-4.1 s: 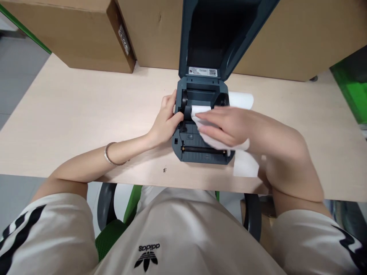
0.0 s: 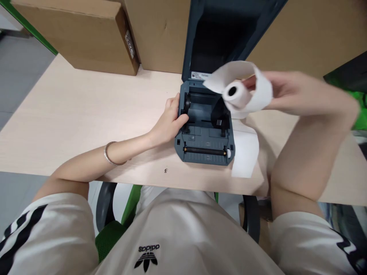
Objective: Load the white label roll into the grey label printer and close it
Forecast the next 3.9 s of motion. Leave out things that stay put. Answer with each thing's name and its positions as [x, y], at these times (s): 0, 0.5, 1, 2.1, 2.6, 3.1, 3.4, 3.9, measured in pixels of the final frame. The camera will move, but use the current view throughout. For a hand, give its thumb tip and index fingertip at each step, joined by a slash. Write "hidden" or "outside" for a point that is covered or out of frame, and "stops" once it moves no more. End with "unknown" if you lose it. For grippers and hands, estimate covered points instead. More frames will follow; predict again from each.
large white label roll: [241, 115] [241, 115] [236, 106] [204, 109] stops
small white paper roll: [237, 94] [257, 114] [253, 112] stops
right hand: [240, 108]/[229, 95] [251, 116]/[253, 113] [231, 120]/[227, 107] [201, 118]/[198, 101] [199, 173]/[188, 136] [263, 64]/[257, 58] [229, 133]/[222, 136] [219, 144]/[205, 131]

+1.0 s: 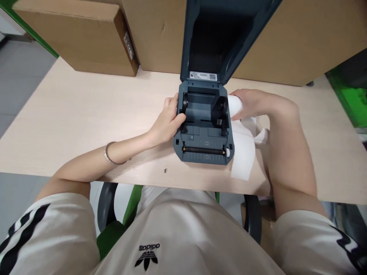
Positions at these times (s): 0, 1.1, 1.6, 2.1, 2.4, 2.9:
large white label roll: [235, 105] [203, 109] stops
right hand: [231, 119]/[227, 106] [200, 118]/[197, 101] [199, 173]/[188, 136] [262, 63]/[256, 57] [228, 132]/[221, 136] [218, 144]/[204, 131]

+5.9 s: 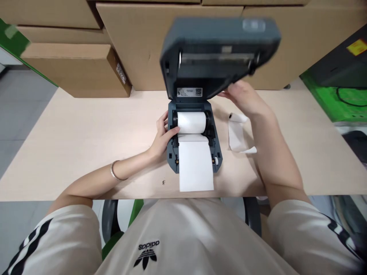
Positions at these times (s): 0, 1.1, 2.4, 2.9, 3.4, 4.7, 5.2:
large white label roll: [192, 122] [226, 101] [220, 110] stops
small white paper roll: [239, 118] hidden hidden [189, 118] [188, 127] stops
left hand: [179, 127]/[169, 110] [173, 134]/[171, 114] [173, 134]/[170, 112] [174, 134]/[171, 111] [174, 133]/[171, 111] [160, 113]/[178, 111] [160, 112]/[177, 110]
right hand: [218, 83]/[206, 82] [221, 124]/[220, 89] unknown

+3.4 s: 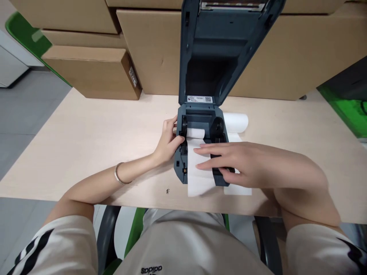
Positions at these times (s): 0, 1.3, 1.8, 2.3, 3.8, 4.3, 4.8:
small white paper roll: [196, 133] [196, 133] [196, 133] [196, 133] [204, 138] hidden hidden
left hand: [181, 138]/[179, 115] [170, 117]/[187, 116] [169, 116]/[186, 115] [184, 128]/[183, 117] [180, 136]/[186, 116] stops
right hand: [219, 164]/[196, 169] [260, 73]/[220, 70] [220, 148]/[205, 100] [233, 115]/[226, 92] [197, 138]/[197, 139] unknown

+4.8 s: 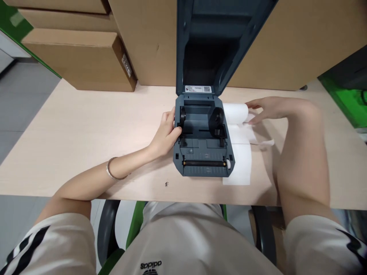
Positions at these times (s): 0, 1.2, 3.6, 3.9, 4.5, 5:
large white label roll: [236, 114] [202, 118] hidden hidden hidden [200, 119]
left hand: [179, 129]/[184, 107] [180, 129]/[182, 106] [166, 102]/[189, 107] [168, 105]/[188, 106] [173, 108]/[188, 111] [185, 123]/[177, 107]

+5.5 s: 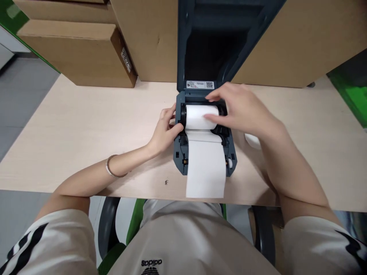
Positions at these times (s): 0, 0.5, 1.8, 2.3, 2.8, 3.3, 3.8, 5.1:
large white label roll: [202, 117] [217, 102] [238, 110] stops
small white paper roll: [252, 139] [252, 139] [256, 117] [336, 126] [199, 122] [197, 121] hidden [200, 122]
left hand: [181, 128]/[180, 103] [181, 127]/[179, 103] [180, 125]/[178, 103] [181, 124]/[179, 103] [181, 126]/[180, 103] [182, 126]/[179, 103] [188, 126]/[180, 103] [168, 99]/[190, 106]
right hand: [204, 114]/[205, 102] [208, 120]/[215, 91] [247, 120]/[248, 116] [263, 106]/[255, 101] [210, 126]/[195, 123] [212, 149]/[213, 161] unknown

